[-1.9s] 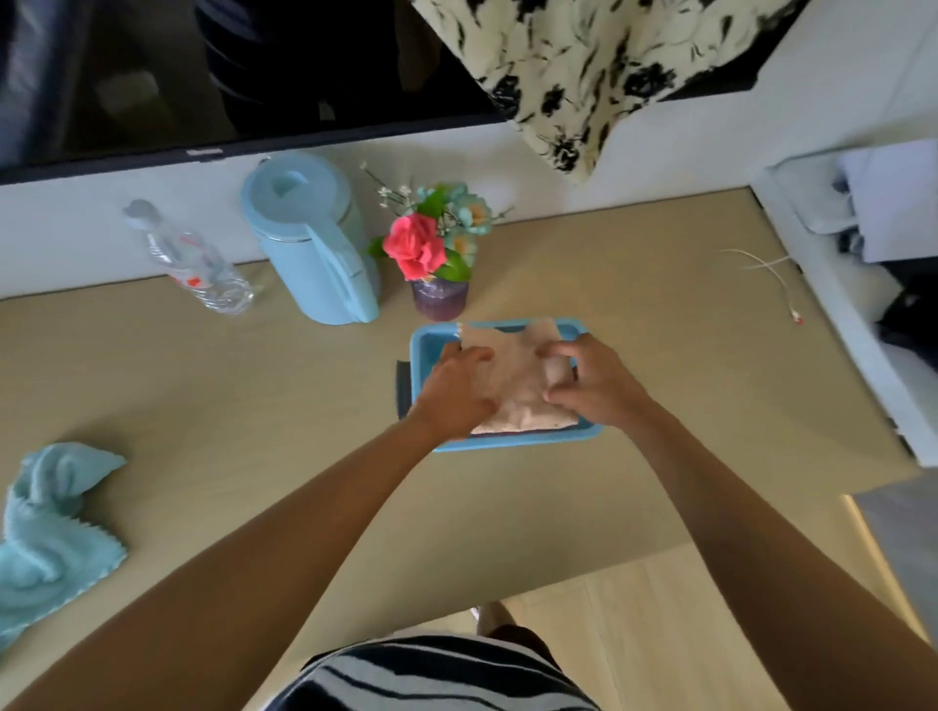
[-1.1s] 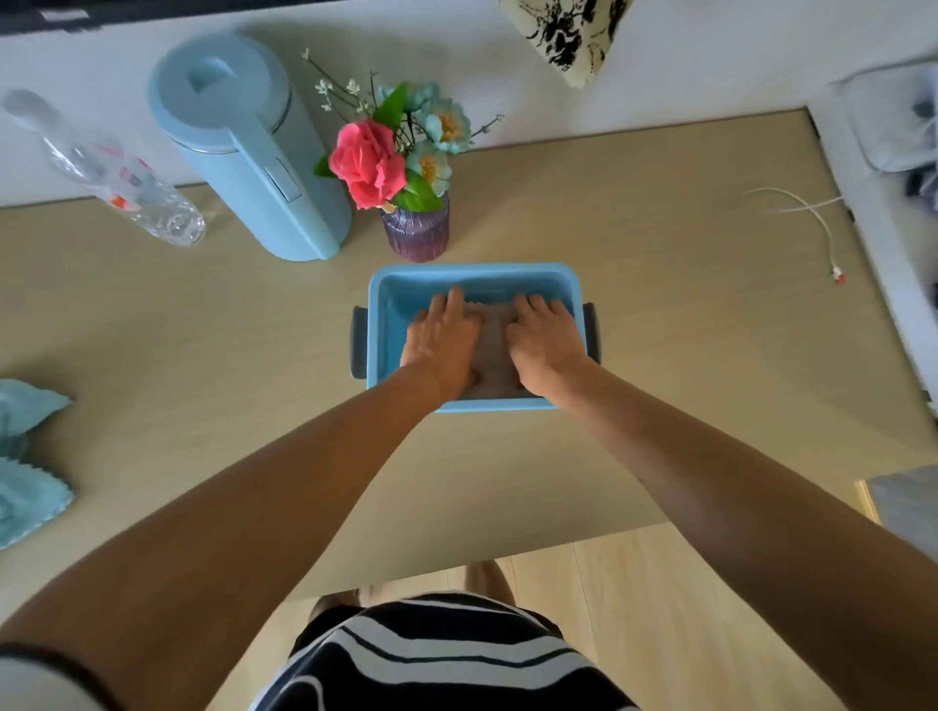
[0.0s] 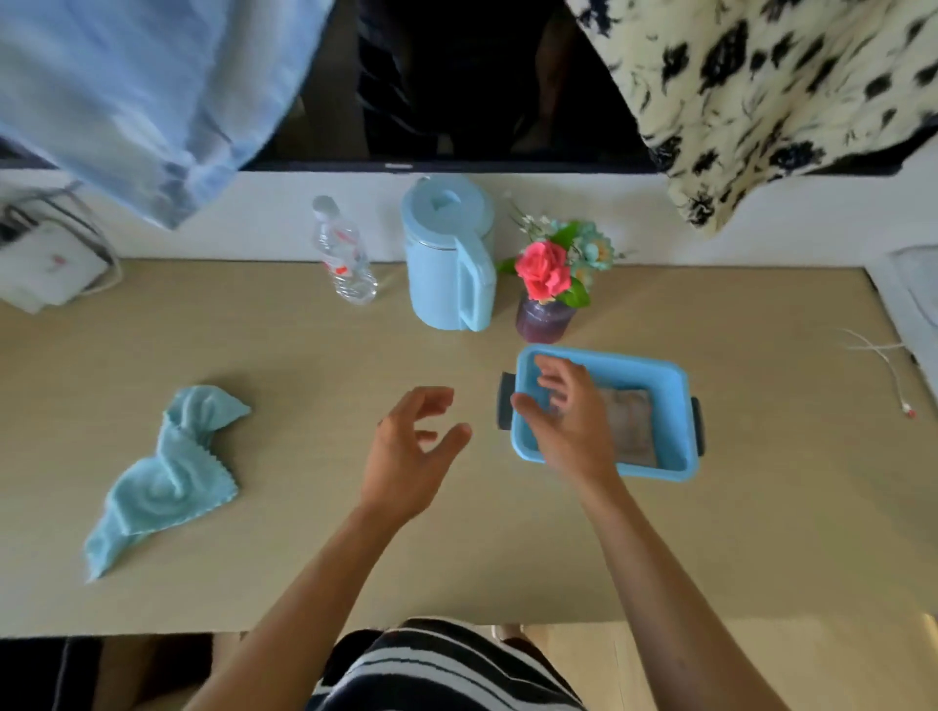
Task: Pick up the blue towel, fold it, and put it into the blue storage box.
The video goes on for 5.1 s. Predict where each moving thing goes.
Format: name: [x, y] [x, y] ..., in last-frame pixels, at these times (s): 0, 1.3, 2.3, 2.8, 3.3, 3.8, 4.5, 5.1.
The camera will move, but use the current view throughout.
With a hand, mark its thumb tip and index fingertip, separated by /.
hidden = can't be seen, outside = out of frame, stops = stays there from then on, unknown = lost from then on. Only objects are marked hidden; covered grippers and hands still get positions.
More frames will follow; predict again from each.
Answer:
light blue towel: [171, 472] [227, 464] [258, 452] [287, 409] [284, 384] [293, 372] [335, 471] [343, 458]
left hand: [464, 428]/[454, 398] [198, 430]/[186, 428] [166, 402]/[168, 402] [145, 382]/[177, 375] [115, 322]/[132, 321] [104, 377]/[113, 372] [218, 470]/[223, 466] [252, 443]/[255, 413]
right hand: [511, 399]/[532, 367] [263, 446]/[275, 405] [191, 426]/[223, 445] [221, 370]/[261, 385] [324, 350]/[338, 348] [367, 394]/[357, 386] [399, 465]/[403, 458] [388, 426]/[398, 399]

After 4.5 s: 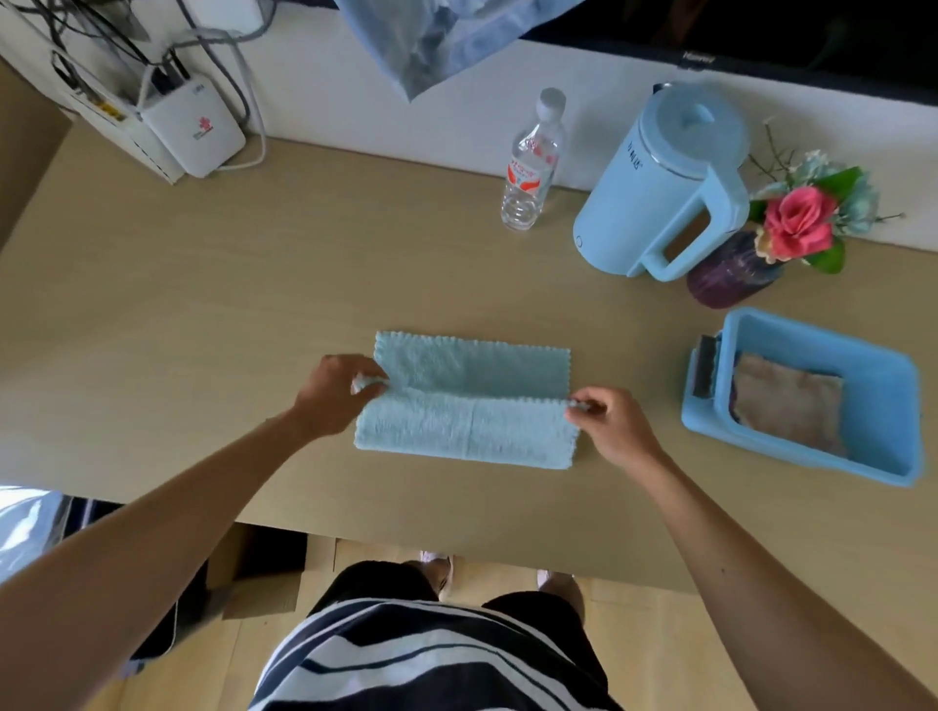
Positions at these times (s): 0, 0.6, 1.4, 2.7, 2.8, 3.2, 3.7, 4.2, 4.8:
light blue towel: [469, 403] [472, 385] [469, 414] [464, 404] [463, 402] [465, 395] [468, 399] [473, 397] [479, 386]
left hand: [382, 386]/[384, 382] [404, 362]/[409, 331] [432, 447]/[458, 440] [436, 397]/[430, 394] [434, 394]/[425, 384] [431, 382]/[416, 359] [458, 431]/[454, 376] [463, 399]/[449, 349] [470, 378]/[460, 355]
right hand: [567, 412]/[568, 405] [548, 368]/[561, 341] [487, 512]/[490, 464] [491, 395]/[506, 404] [494, 385]/[506, 392] [501, 373]/[513, 377] [475, 428]/[486, 389] [481, 428]/[489, 380] [525, 417]/[557, 376]

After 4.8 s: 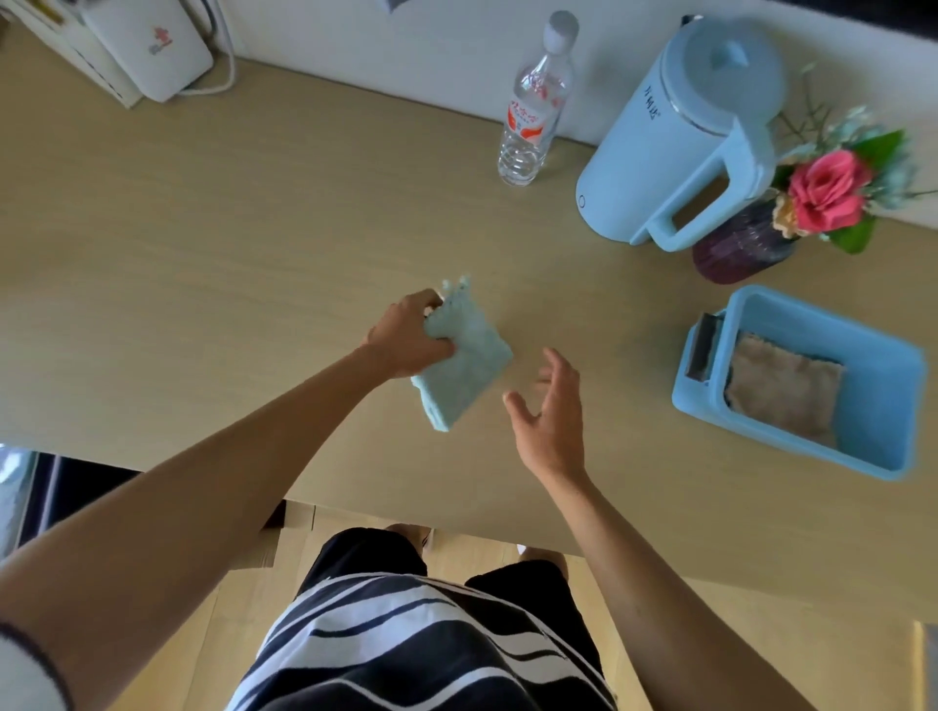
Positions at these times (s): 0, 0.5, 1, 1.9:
light blue towel: [462, 356] [688, 297] [864, 378] [799, 391]
left hand: [453, 347]/[444, 321] [680, 295]/[636, 249] [828, 391]/[833, 331] [776, 409]/[794, 349]
right hand: [508, 391]/[545, 350] [724, 325]/[783, 264] [907, 415]/[902, 367] [839, 415]/[831, 394]

